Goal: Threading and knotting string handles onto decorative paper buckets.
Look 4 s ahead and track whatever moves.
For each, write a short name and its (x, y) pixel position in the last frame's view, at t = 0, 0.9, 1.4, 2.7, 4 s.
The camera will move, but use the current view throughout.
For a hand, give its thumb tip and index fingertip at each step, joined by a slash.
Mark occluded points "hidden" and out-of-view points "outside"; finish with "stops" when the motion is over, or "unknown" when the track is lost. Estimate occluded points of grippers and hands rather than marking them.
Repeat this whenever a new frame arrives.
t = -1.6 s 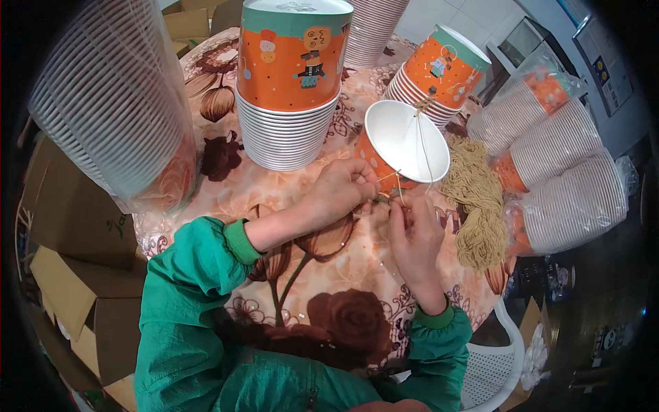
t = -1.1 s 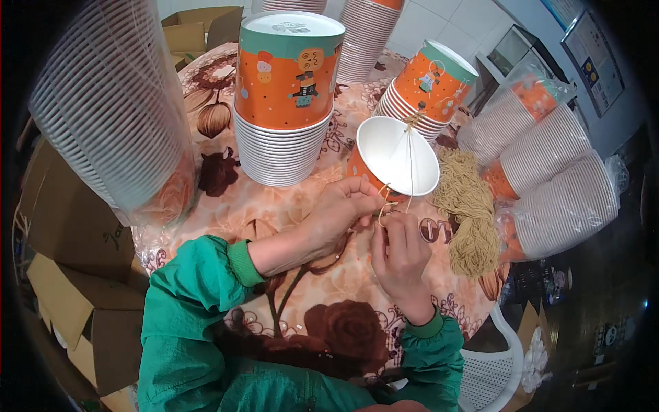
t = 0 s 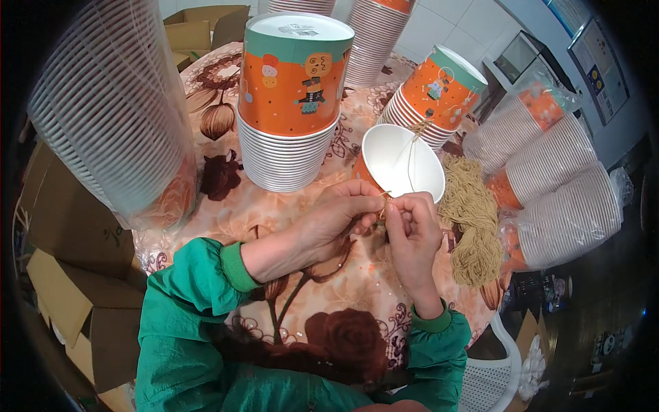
left hand: (380, 200)/(380, 200) (381, 205)/(379, 201) (372, 205)/(367, 205) (369, 217)/(370, 211) (372, 197)/(374, 187)

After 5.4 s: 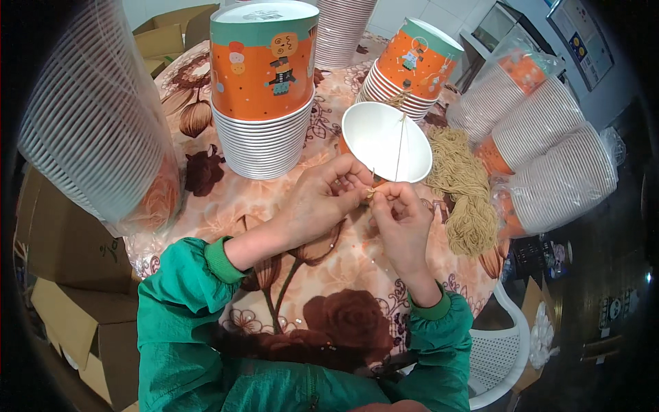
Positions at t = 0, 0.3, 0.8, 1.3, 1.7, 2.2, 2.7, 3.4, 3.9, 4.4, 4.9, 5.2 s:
tan string handle: (397, 165) (398, 167) (406, 170) (404, 169) (405, 168) (407, 168) (414, 167) (404, 167) (399, 170) stops
left hand: (366, 194)/(368, 185) (367, 195)/(368, 192) (374, 188)/(371, 189) (377, 181)/(375, 185) (370, 179)/(372, 183) (372, 181)/(367, 192) (376, 179)/(376, 190) (372, 179)/(371, 184) (369, 175)/(368, 183) (370, 180)/(368, 184) (365, 179)/(364, 183) (362, 177)/(363, 179)
right hand: (375, 197)/(376, 196) (376, 207)/(378, 207) (379, 208)/(383, 205) (376, 209)/(381, 200) (380, 208)/(387, 185) (384, 200)/(389, 190) (377, 204)/(388, 199) (380, 204)/(390, 199) (376, 207)/(386, 202) (375, 206)/(385, 201) (374, 210)/(386, 201) (383, 210)/(390, 198)

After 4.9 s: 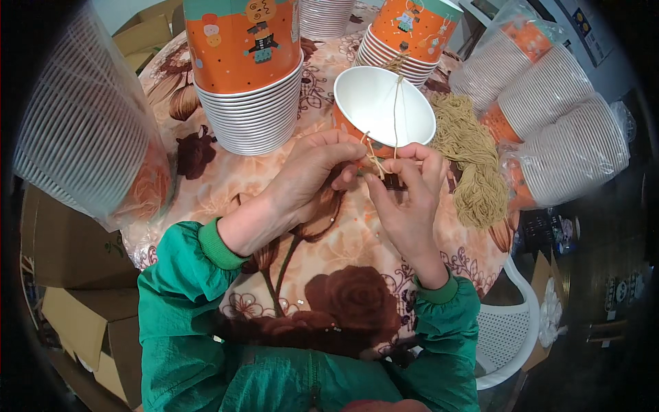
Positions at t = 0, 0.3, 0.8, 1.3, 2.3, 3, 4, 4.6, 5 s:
left hand: (363, 147)/(362, 150) (359, 144)/(361, 147) (366, 151)/(369, 155) (368, 153)/(370, 154) (364, 148)/(364, 151) (371, 152)/(373, 159) (370, 157)/(376, 161) (363, 146)/(366, 154) (376, 158)/(382, 161)
right hand: (375, 180)/(387, 170) (385, 180)/(391, 166) (372, 173)/(384, 158) (367, 175)/(380, 166) (374, 173)/(380, 170) (374, 177)/(383, 172) (378, 169)/(377, 176) stops

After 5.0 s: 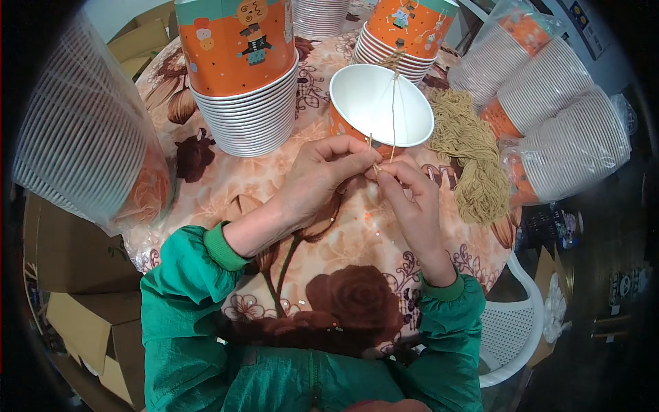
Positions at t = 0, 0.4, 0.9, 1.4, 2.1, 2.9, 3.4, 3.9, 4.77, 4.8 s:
tan string handle: (394, 134) (398, 137) (400, 136) (401, 131) (397, 136) (390, 142) (400, 151) (401, 149) stops
left hand: (373, 156)/(380, 160) (369, 148)/(372, 150) (368, 153)/(377, 156) (375, 154)/(386, 156) (377, 152)/(382, 164) (365, 146)/(369, 152) (337, 169)/(339, 161) (367, 187)/(377, 172) stops
right hand: (381, 175)/(375, 174) (383, 180)/(383, 178) (378, 171)/(373, 169) (386, 164)/(379, 162) (389, 161)/(375, 169) (383, 170)/(372, 175) (388, 192)/(391, 188) (395, 191)/(393, 190) (402, 193)/(396, 196) (403, 193)/(396, 196)

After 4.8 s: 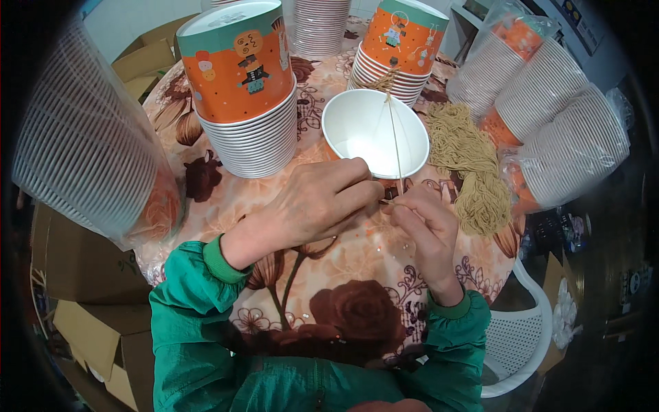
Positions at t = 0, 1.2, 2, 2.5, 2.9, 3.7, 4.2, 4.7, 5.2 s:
orange paper bucket with white interior: (375, 139) (382, 150) (383, 153) (383, 155) stops
tan string handle: (398, 165) (420, 174) (397, 181) (393, 182) (394, 181) (385, 197) (408, 179) stops
left hand: (363, 205)/(372, 193) (367, 198)/(369, 189) (353, 195)/(361, 199) (354, 202)/(368, 205) (357, 211)/(356, 215) (353, 188)/(350, 189) (366, 196)/(366, 196) (365, 199)/(367, 200) (360, 190)/(361, 194)
right hand: (398, 209)/(392, 213) (413, 209)/(409, 206) (370, 227)/(372, 222) (366, 225)/(360, 227) (360, 227)/(361, 232) (363, 245)/(368, 247) (358, 230)/(364, 214) (368, 221)/(368, 222) (365, 222)/(366, 218)

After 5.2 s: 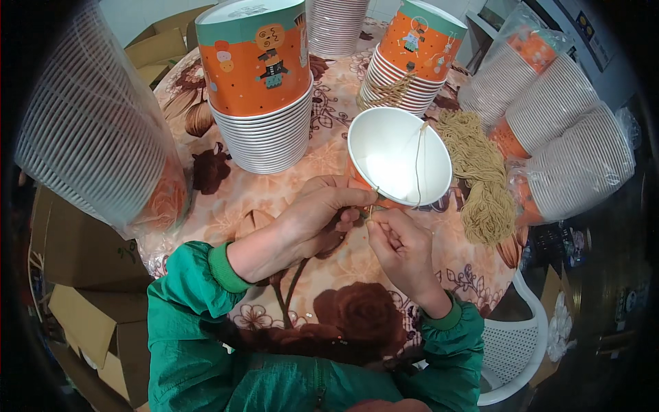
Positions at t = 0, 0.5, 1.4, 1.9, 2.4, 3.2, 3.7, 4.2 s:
orange paper bucket with white interior: (397, 163) (400, 158) (400, 145) (400, 149) (376, 137) (392, 131) (385, 134) (387, 136)
tan string handle: (418, 185) (423, 184) (440, 143) (446, 153) (424, 147) (383, 149) (377, 154) (379, 163)
left hand: (372, 193)/(372, 197) (362, 194)/(381, 173) (345, 159)/(352, 145) (342, 163)/(346, 152) (368, 159)/(382, 137) (349, 142)/(369, 132) (368, 160)/(374, 150) (370, 161)/(371, 158)
right hand: (373, 225)/(375, 221) (372, 233)/(378, 228) (440, 189)/(441, 186) (441, 163)/(465, 147) (414, 156)/(430, 139) (426, 167)/(423, 160) (416, 164)/(416, 155) (395, 174)/(399, 167)

